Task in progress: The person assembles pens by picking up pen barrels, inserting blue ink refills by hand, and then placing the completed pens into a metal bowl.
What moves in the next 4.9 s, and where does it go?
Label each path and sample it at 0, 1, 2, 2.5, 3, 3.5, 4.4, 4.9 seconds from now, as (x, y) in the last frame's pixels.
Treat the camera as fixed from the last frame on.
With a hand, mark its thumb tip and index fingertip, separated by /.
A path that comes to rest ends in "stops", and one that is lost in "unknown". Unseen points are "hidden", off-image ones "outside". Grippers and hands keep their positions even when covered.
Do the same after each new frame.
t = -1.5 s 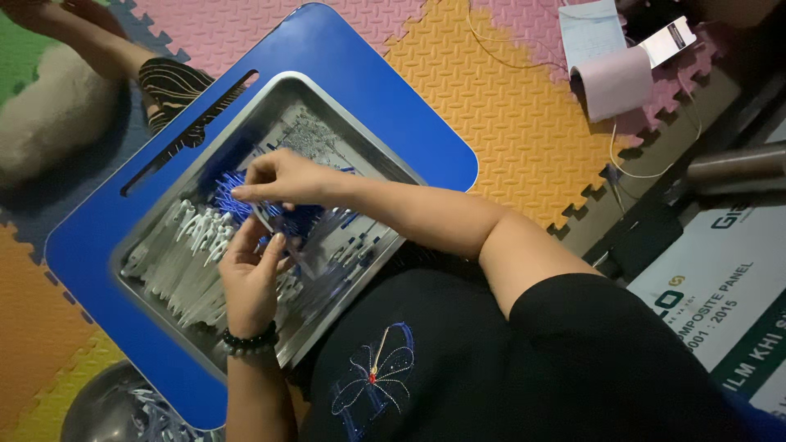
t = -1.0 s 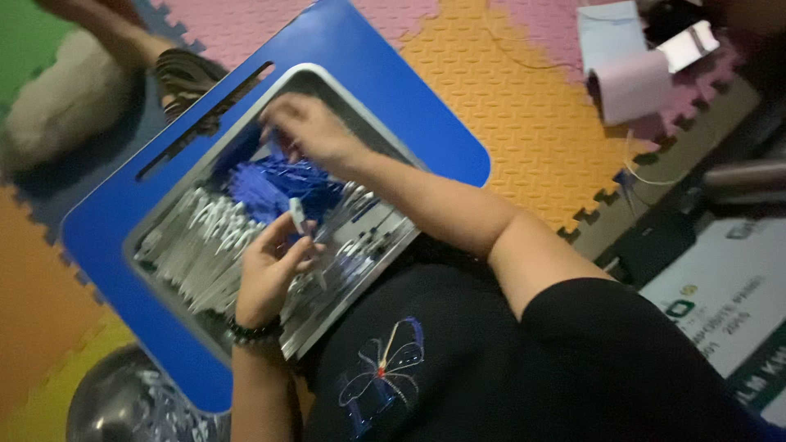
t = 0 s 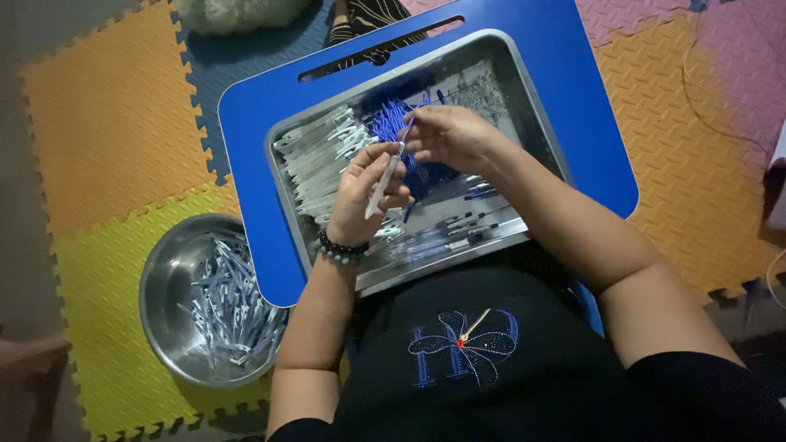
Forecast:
clear pen barrel with white clip: (382, 185) (313, 111) hidden hidden hidden hidden hidden hidden
clear pen barrel with white clip: hidden hidden hidden (474, 173) (407, 160) (395, 155) stops
blue ink refill: (408, 129) (473, 59) (469, 54) (478, 44) (448, 94) (441, 113) (431, 131) (423, 137)
left hand: (387, 156)/(396, 147) (297, 119)/(294, 119) (457, 193)/(463, 196) (468, 208)/(458, 204) (401, 155)/(390, 124) stops
right hand: (414, 109)/(407, 119) (462, 73)/(457, 74) (457, 76)/(459, 74) (461, 69)/(460, 63) (411, 125)/(416, 119) (400, 140)/(408, 125) (400, 149)/(407, 139) (397, 145)/(398, 125)

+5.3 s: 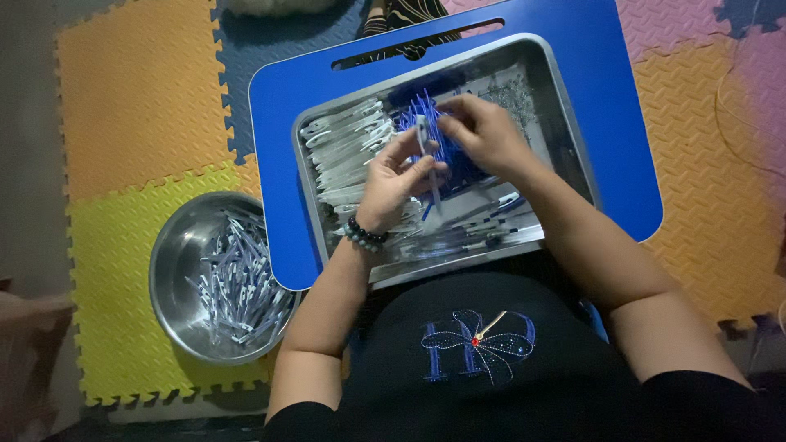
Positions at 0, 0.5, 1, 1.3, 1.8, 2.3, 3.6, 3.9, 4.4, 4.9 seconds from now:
clear pen barrel with white clip: (429, 157) (445, 180) (437, 175) (439, 178) (418, 182) (339, 108) hidden hidden hidden hidden
clear pen barrel with white clip: hidden hidden hidden hidden hidden hidden (491, 182) (495, 185) (424, 145) (423, 145)
blue ink refill: (450, 115) (452, 110) (454, 104) (455, 100) (459, 118) (533, 36) (531, 48) (535, 47) (501, 84) (466, 116)
left hand: (431, 158)/(421, 126) (449, 183)/(449, 148) (441, 180)/(440, 145) (443, 178)/(441, 147) (433, 159)/(438, 148) (312, 120)/(312, 115) (477, 190)/(478, 194) (472, 197)/(480, 197) (430, 157)/(425, 127) (430, 149)/(419, 118)
right hand: (441, 120)/(438, 112) (462, 98)/(454, 107) (466, 101)/(460, 111) (445, 113)/(444, 121) (455, 108)/(454, 122) (515, 49)/(514, 55) (494, 63)/(501, 65) (493, 64)/(504, 59) (452, 107)/(456, 97) (424, 139)/(431, 127)

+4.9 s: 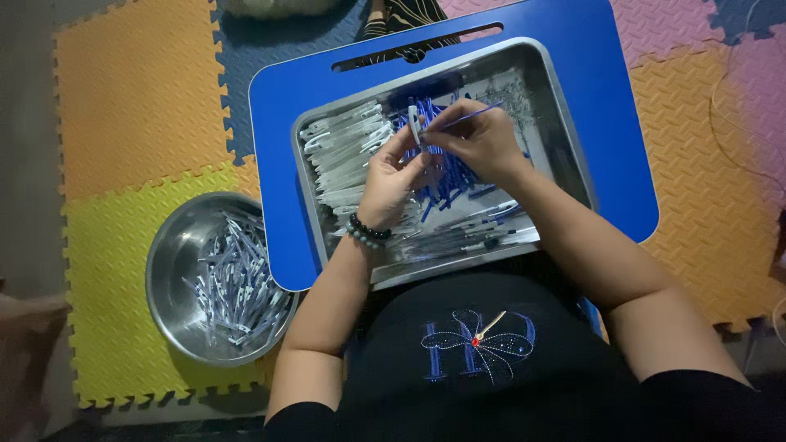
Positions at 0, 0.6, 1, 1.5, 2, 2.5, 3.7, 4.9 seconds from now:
clear pen barrel with white clip: (422, 146) (421, 144) (418, 142) (435, 157) (447, 177) (437, 167) (348, 126) hidden
blue ink refill: (465, 118) (460, 127) (453, 134) (466, 112) (477, 92) hidden (532, 44) (543, 35)
left hand: (430, 151)/(419, 120) (432, 149)/(417, 116) (429, 147)/(416, 116) (436, 164)/(431, 131) (451, 188)/(455, 154) (440, 173)/(432, 128) (342, 126)/(345, 113) (481, 210)/(474, 215)
right hand: (424, 140)/(432, 128) (422, 136)/(430, 130) (419, 131)/(422, 124) (442, 108)/(441, 113) (492, 69)/(480, 77) (450, 104)/(446, 112) (511, 59)/(506, 58) (522, 47)/(520, 53)

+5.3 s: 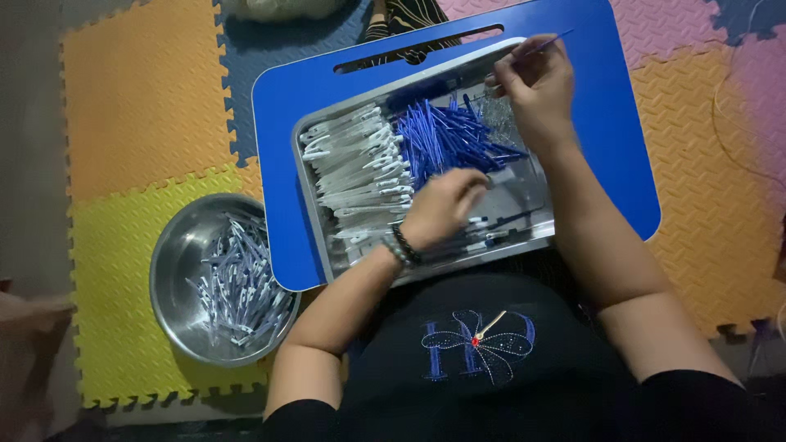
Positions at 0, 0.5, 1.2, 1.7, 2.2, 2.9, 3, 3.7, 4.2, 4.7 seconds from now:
clear pen barrel with white clip: (476, 188) (420, 140) (425, 142) (424, 141) (413, 139) (448, 172) (448, 180) (442, 170) (429, 180) (401, 157)
blue ink refill: (540, 45) (494, 85) (466, 111) (459, 131) (449, 105) (490, 83) (497, 79) (458, 94) (457, 110) (451, 128)
left hand: (481, 191)/(487, 184) (424, 154)/(421, 126) (429, 151)/(425, 128) (429, 151)/(422, 128) (416, 147)/(412, 127) (447, 183)/(452, 161) (446, 186)/(453, 163) (441, 179)/(444, 155) (434, 164)/(436, 143) (411, 144)/(418, 143)
right hand: (497, 62)/(515, 56) (450, 110)/(458, 97) (425, 134)/(438, 120) (422, 131)/(429, 130) (442, 152)/(438, 99) (474, 81)/(469, 84) (516, 49)/(499, 56) (449, 109)/(450, 116) (455, 107)/(452, 119) (447, 122)/(442, 131)

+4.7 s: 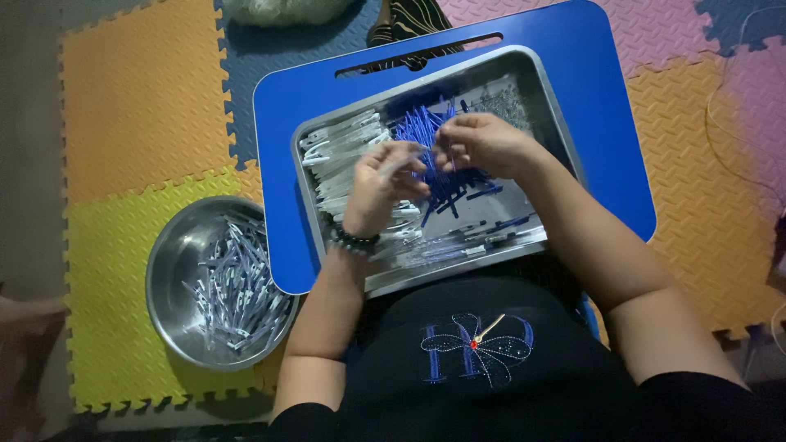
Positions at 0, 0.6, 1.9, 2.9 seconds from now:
clear pen barrel with white clip: (400, 161) (336, 133) hidden hidden
blue ink refill: (450, 133) (511, 55) (484, 81) (454, 127)
left hand: (410, 148)/(417, 147) (331, 135)/(313, 129) (416, 156)/(406, 131) (430, 162)/(413, 133)
right hand: (446, 127)/(440, 135) (504, 67)/(502, 72) (451, 111)/(451, 109) (420, 146)/(433, 135)

